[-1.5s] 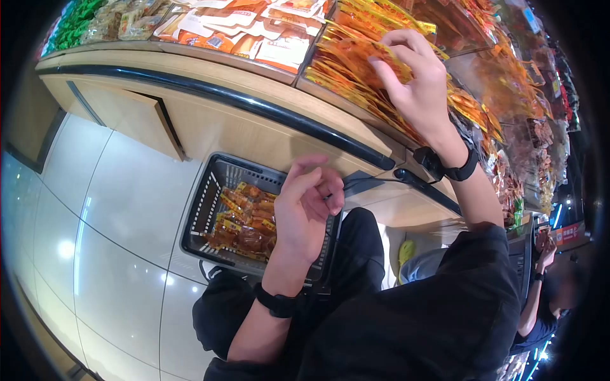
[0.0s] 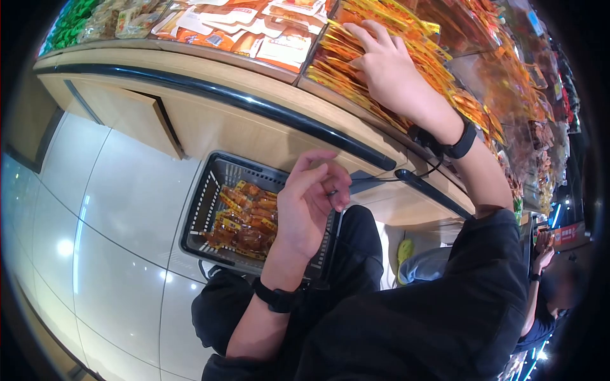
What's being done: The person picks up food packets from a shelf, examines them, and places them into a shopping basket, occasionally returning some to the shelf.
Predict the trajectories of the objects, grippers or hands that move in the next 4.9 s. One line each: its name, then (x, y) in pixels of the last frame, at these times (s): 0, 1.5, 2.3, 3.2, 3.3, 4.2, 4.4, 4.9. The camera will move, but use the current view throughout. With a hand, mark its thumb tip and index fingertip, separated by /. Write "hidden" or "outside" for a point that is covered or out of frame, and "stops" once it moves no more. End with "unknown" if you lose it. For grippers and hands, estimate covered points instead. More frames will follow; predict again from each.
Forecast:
yellow-topped orange snack packet: hidden hidden hidden (238, 205) (239, 217) (249, 226) (285, 218) (340, 206)
yellow-topped orange snack packet: hidden hidden hidden hidden hidden (241, 215) (287, 184) (333, 160)
left hand: (321, 166)/(331, 154) (369, 224)/(373, 242) (381, 242)/(383, 226) (376, 223)/(374, 217) (375, 219)/(372, 214) (349, 199)/(350, 191) (274, 171)/(255, 149) (335, 192)/(342, 168)
right hand: (371, 75)/(354, 65) (385, 107)/(384, 94) (230, 234)/(235, 215) (242, 212)/(240, 205) (245, 222)/(243, 217) (253, 228)/(250, 214) (291, 212)/(280, 186) (350, 200)/(368, 147)

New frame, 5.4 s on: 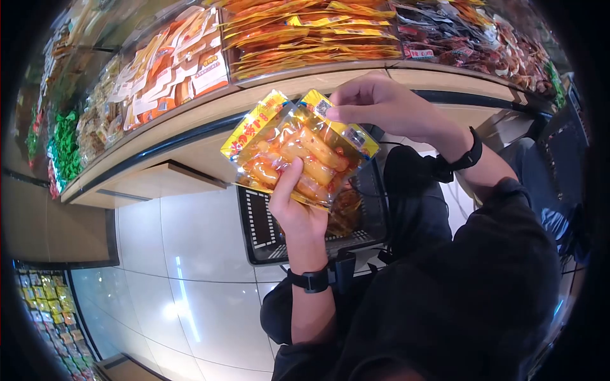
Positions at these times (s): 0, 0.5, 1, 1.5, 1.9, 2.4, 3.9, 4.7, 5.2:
yellow-topped orange snack packet: (319, 152) (323, 156) (363, 12) (333, 10) hidden hidden hidden hidden hidden
yellow-topped orange snack packet: (260, 143) (271, 139) (284, 133) (285, 131) (283, 127) (286, 124) (324, 113) (348, 119) (349, 159)
yellow-topped orange snack packet: hidden hidden (320, 177) (324, 176) (321, 173) (321, 173) (341, 187) (335, 190) (323, 183)
yellow-topped orange snack packet: hidden hidden hidden hidden hidden hidden (293, 163) (282, 156) (288, 152)
left hand: (298, 162)/(292, 133) (296, 161)/(295, 134) (297, 147)/(303, 125) (301, 144)/(311, 125) (295, 142)/(306, 124) (296, 142)/(310, 124) (332, 149)/(334, 133) (320, 163)/(321, 135) (302, 142)/(320, 124)
right hand: (331, 119)/(332, 124) (363, 131)/(322, 148) (384, 26)/(379, 12) (361, 22)/(357, 15) (350, 16)/(354, 13) (353, 17)/(345, 13) (336, 116)/(350, 94) (347, 78)/(355, 96) (362, 132)/(350, 129)

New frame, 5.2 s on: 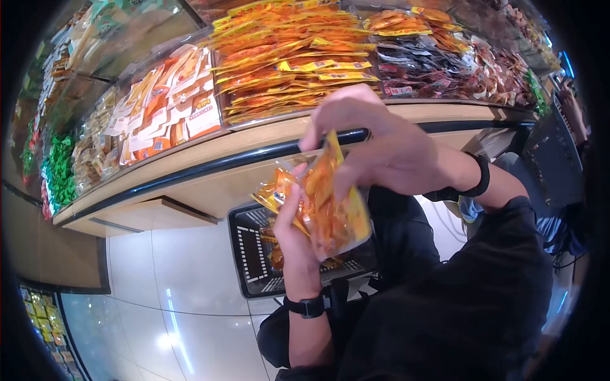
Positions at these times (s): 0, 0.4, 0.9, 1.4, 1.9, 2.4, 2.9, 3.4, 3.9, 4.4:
yellow-topped orange snack packet: (334, 202) (321, 170) (312, 95) (331, 12) (320, 40) hidden hidden hidden hidden hidden
yellow-topped orange snack packet: (311, 223) (302, 219) (292, 206) (300, 212) (298, 219) (291, 215) (295, 211) (293, 211) (293, 195) (296, 161)
yellow-topped orange snack packet: (278, 195) (264, 202) (250, 203) (255, 205) (250, 209) (246, 209) (249, 200) (248, 200) (249, 201) (251, 210)
left hand: (291, 186)/(307, 167) (303, 192)/(279, 170) (282, 189)/(260, 171) (286, 197)/(265, 174) (282, 198)/(263, 175) (275, 199)/(260, 174) (281, 195)/(264, 171) (275, 195)/(264, 169) (274, 187)/(262, 158) (290, 190)/(258, 174)
right hand: (344, 181)/(334, 180) (343, 146)/(332, 152) (324, 102)/(319, 93) (350, 21)/(352, 6) (346, 55)/(341, 48) (331, 53)/(325, 49) (327, 50)/(325, 45) (335, 49)/(335, 47) (320, 182)/(323, 174) (332, 176)/(331, 168)

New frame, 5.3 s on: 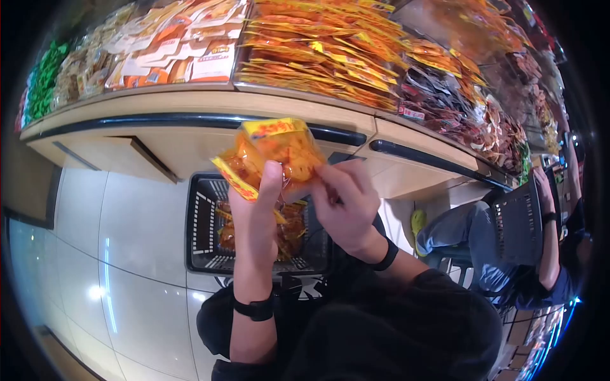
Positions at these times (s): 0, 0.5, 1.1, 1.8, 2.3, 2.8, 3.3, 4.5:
yellow-topped orange snack packet: (286, 152) (324, 170) (398, 64) (360, 64) (354, 61) hidden hidden hidden
yellow-topped orange snack packet: (242, 170) (267, 170) (250, 169) (252, 170) (247, 169) (244, 163) (248, 159) (252, 156)
left hand: (269, 158)/(266, 147) (308, 180)/(298, 159) (284, 163)/(273, 152) (288, 168)/(279, 156) (283, 167)/(275, 153) (279, 163)/(272, 146) (281, 158)/(276, 142) (282, 161)/(276, 140)
right hand: (319, 181)/(319, 169) (322, 181)/(330, 129) (406, 77)/(423, 71) (387, 82)/(373, 64) (377, 74)/(375, 72) (383, 78)/(386, 74) (377, 86)/(383, 74) (377, 77)/(380, 75)

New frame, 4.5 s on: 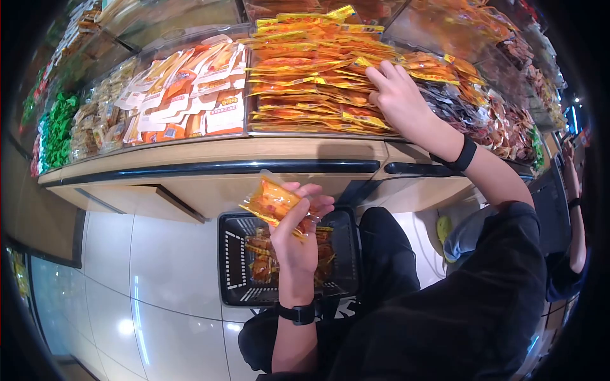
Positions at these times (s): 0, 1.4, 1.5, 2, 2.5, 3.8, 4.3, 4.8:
yellow-topped orange snack packet: (274, 202) (293, 210) (291, 209) (312, 196) (280, 221) (285, 91) hidden hidden
left hand: (302, 203)/(294, 184) (300, 204)/(315, 181) (297, 199)/(313, 171) (281, 214)/(289, 211) (230, 222)/(255, 240) (301, 200)/(317, 201) (293, 199)/(309, 199) (359, 253)/(360, 249)
right hand: (379, 105)/(382, 101) (369, 115)/(365, 110) (378, 121)/(368, 111) (326, 210)/(330, 192) (299, 243)/(297, 207) (305, 108)/(309, 103) (293, 101)/(297, 101) (300, 127)/(285, 117)

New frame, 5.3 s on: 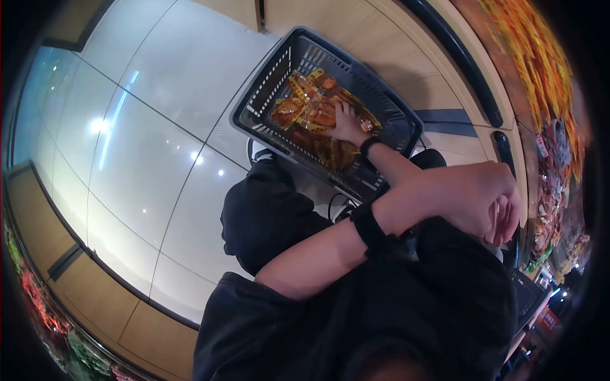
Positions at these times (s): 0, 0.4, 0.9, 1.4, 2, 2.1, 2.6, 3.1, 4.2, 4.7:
yellow-topped orange snack packet: hidden hidden hidden (314, 109) (481, 76) (483, 81) (500, 99) (500, 94) (488, 142) (565, 106)
bunch of orange snack packets: hidden hidden (317, 125) (316, 121) (468, 126) (471, 133) (474, 139) (474, 126) (477, 87) (475, 105)
left hand: (486, 226)/(499, 239) (486, 223)/(499, 222) (489, 214)/(500, 211) (494, 187)/(502, 184) (439, 46)/(468, 64) (476, 107)/(473, 82) (497, 127)/(485, 91) (495, 107)/(483, 74) (486, 89)/(486, 94) (484, 73)/(483, 75)
right hand: (327, 135)/(334, 104) (320, 140)/(333, 107) (322, 127)/(319, 116) (315, 118)/(320, 98) (488, 104)/(486, 62) (492, 115)/(508, 66) (507, 129)/(536, 82) (515, 119)/(529, 105) (507, 158)/(512, 145) (568, 131)/(573, 120)

